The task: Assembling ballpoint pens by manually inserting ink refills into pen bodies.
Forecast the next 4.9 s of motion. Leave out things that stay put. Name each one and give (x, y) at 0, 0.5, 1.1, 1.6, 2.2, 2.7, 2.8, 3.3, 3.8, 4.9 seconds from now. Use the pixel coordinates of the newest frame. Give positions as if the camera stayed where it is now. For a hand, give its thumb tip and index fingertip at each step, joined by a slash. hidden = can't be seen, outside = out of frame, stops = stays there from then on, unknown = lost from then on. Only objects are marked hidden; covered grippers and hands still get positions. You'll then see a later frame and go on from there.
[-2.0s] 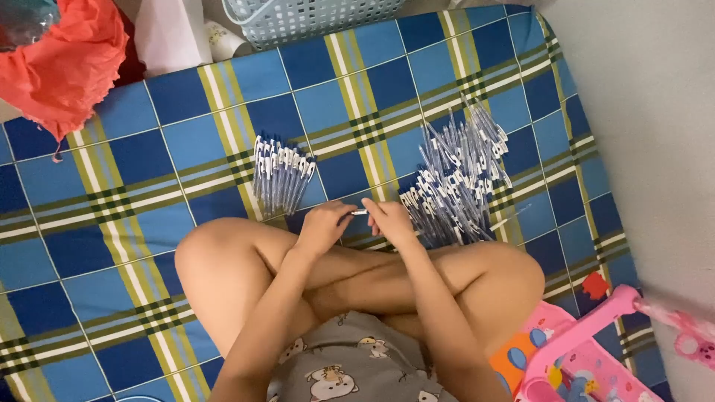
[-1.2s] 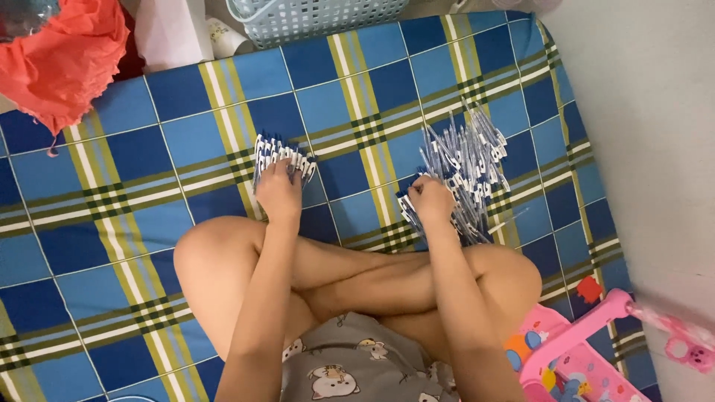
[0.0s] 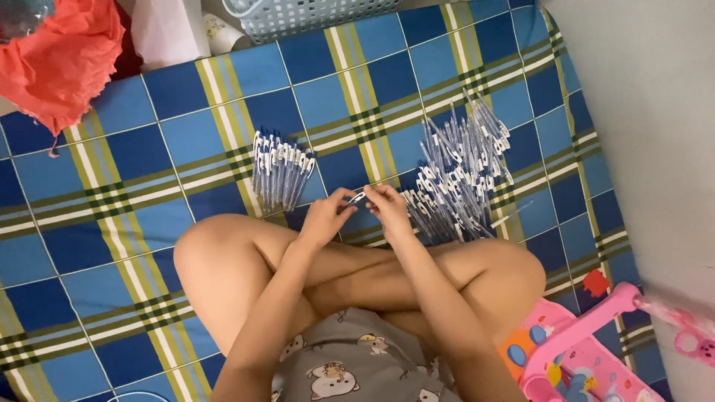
clear pen with white clip: (351, 202) (349, 201) (351, 188) (337, 179) (333, 197) (336, 194) (338, 195) (345, 197) (345, 198) (307, 177)
left hand: (353, 209)/(358, 197) (352, 205)/(355, 197) (344, 186)/(349, 186) (330, 181)/(338, 178) (334, 191)/(339, 190) (343, 196)/(343, 188) (343, 198)/(344, 190) (344, 202)/(348, 194) (346, 203)/(349, 195) (313, 178)/(311, 171)
right hand: (363, 187)/(370, 193) (390, 172)/(386, 174) (369, 180)/(357, 186) (371, 182)/(370, 184) (385, 174)/(384, 187) (386, 173)/(387, 184) (390, 173)/(389, 183) (366, 183)/(371, 184) (379, 179)/(373, 171) (390, 192)/(391, 191)

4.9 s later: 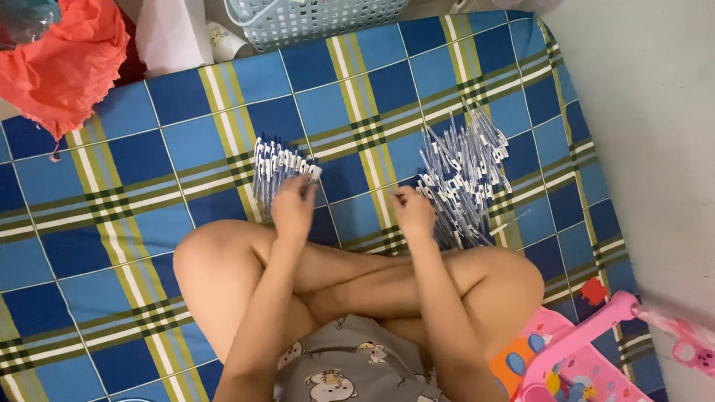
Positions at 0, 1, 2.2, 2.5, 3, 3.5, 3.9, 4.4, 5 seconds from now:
clear pen with white clip: hidden (359, 208) (345, 198) (337, 192) (329, 200) (327, 206) (334, 204) (337, 208) (344, 212)
thin blue ink refill: hidden hidden (366, 206) (364, 198) (379, 189) (379, 190) (383, 188) (370, 194) (370, 199)
left hand: (313, 186)/(311, 178) (361, 216)/(359, 202) (338, 192)/(341, 194) (335, 189)/(337, 191) (338, 202)/(336, 199) (326, 193)/(338, 194) (339, 206)/(341, 198) (340, 211)/(342, 202) (347, 216)/(349, 207)
right hand: (390, 199)/(391, 199) (372, 194)/(376, 190) (365, 196)/(357, 200) (371, 193)/(365, 195) (392, 183)/(384, 189) (390, 188)/(384, 189) (399, 183)/(387, 188) (380, 187)/(368, 195) (377, 188)/(374, 188)

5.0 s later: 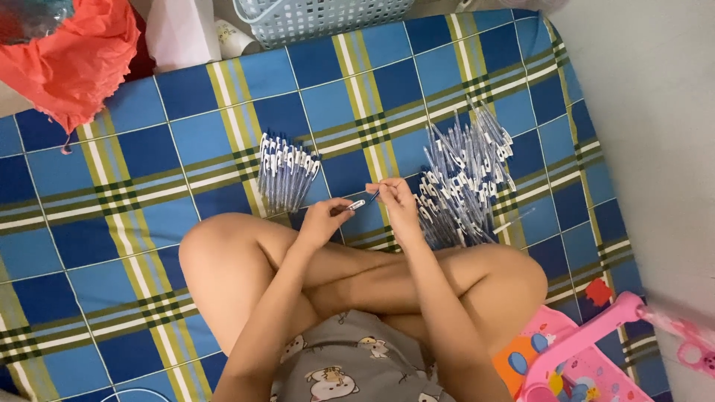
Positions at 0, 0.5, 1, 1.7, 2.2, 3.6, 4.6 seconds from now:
clear pen with white clip: (349, 208) (350, 206) (319, 185) (300, 173) hidden hidden hidden
clear pen with white clip: hidden hidden hidden (411, 199) (376, 201) (354, 193) (332, 184)
left hand: (352, 212)/(354, 203) (353, 211)/(355, 203) (328, 188)/(323, 180) (320, 182)/(308, 169) (367, 219)/(365, 201) (350, 197)/(353, 192) (332, 188)/(334, 181)
right hand: (382, 185)/(379, 184) (365, 195)/(371, 197) (394, 196)/(398, 196) (405, 201)/(406, 198) (375, 191)/(376, 187) (376, 187)/(369, 189) (392, 179)/(386, 181)

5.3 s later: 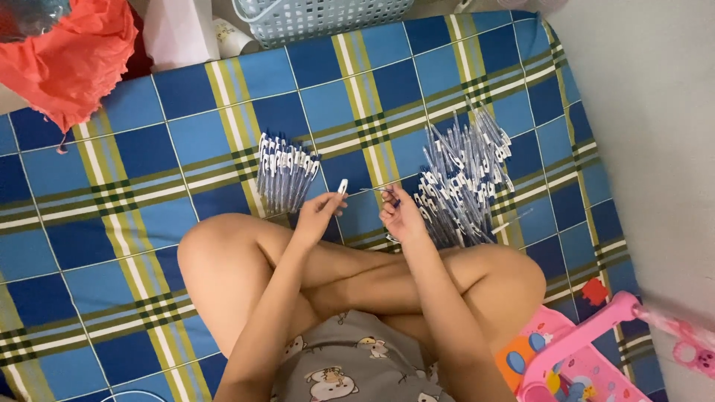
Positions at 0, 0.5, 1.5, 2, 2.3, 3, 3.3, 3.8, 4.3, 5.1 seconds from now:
clear pen with white clip: (337, 198) (340, 201) (344, 203) (348, 206) (347, 206) (353, 211) (346, 205) (270, 169) hidden hidden
clear pen with white clip: hidden hidden hidden hidden hidden hidden hidden (394, 232) (379, 223) (358, 206)
left hand: (341, 194)/(346, 196) (347, 204)/(348, 198) (348, 206)/(349, 199) (351, 209)/(351, 202) (349, 210)/(351, 203) (350, 213)/(355, 208) (349, 209)/(350, 201) (275, 172)/(269, 165) (329, 194)/(328, 177) (361, 213)/(367, 206)
right hand: (392, 183)/(387, 187) (404, 176)/(396, 182) (388, 188)/(372, 182) (381, 185)/(375, 183) (369, 191)/(371, 194) (365, 208)/(367, 206) (369, 196)/(368, 209) (393, 234)/(396, 235) (374, 226)/(377, 221) (371, 193)/(373, 193)

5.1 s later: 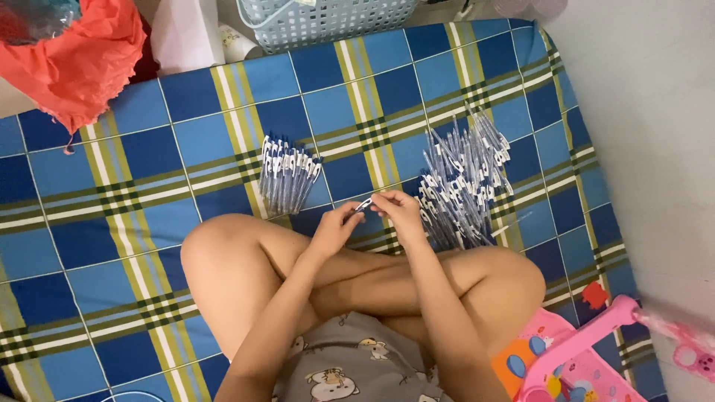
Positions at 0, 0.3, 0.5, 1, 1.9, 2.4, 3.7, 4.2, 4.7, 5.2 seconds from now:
clear pen with white clip: (359, 209) (360, 212) (361, 214) (354, 206) (361, 224) (368, 229) (383, 235) (384, 236) (386, 238) (374, 245)
clear pen with white clip: hidden hidden hidden (418, 201) (407, 213) (403, 210) (439, 236) (429, 244) (412, 252) (421, 217)
left hand: (362, 215)/(367, 209) (362, 217)/(373, 215) (362, 216)/(373, 214) (357, 212)/(363, 206) (367, 228)/(370, 213) (374, 236)/(377, 220) (389, 246)/(392, 221) (390, 247)/(392, 220) (393, 249)/(396, 228) (370, 258)/(376, 243)
right hand: (371, 196)/(373, 196) (372, 195)/(372, 198) (371, 197)/(370, 200) (405, 202)/(415, 194) (433, 190)/(425, 200) (416, 191)/(409, 202) (504, 228)/(488, 245) (493, 253)/(467, 264) (433, 250)/(415, 272) (437, 189)/(433, 207)

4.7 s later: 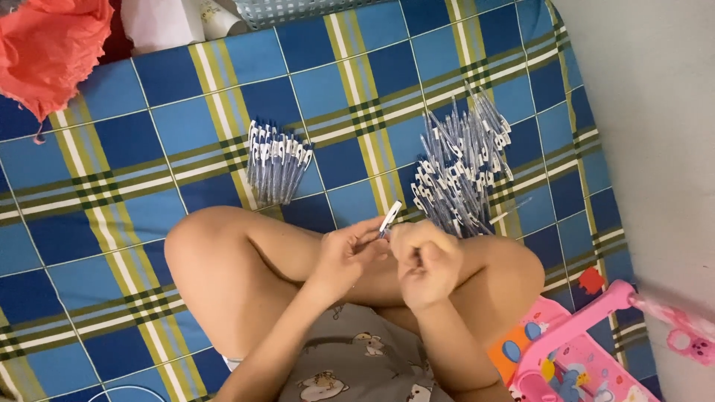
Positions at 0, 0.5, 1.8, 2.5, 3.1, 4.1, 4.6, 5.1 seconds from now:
clear pen with white clip: (381, 230) (369, 237) (346, 224) (354, 235) (357, 250) (365, 263) stops
clear pen with white clip: (408, 248) (417, 209) (400, 214) (410, 221) (416, 239) hidden hidden (370, 291)
left hand: (388, 242)/(391, 220) (365, 251)/(370, 235) (341, 237)/(357, 219) (348, 254)/(362, 230) (344, 262)/(367, 243) (354, 276)/(390, 240) (355, 278)/(389, 250) (354, 275)/(393, 241)
right hand: (430, 247)/(412, 268) (435, 179)/(430, 198) (367, 210)/(364, 203) (378, 221)/(376, 217) (386, 242)/(385, 237) unknown

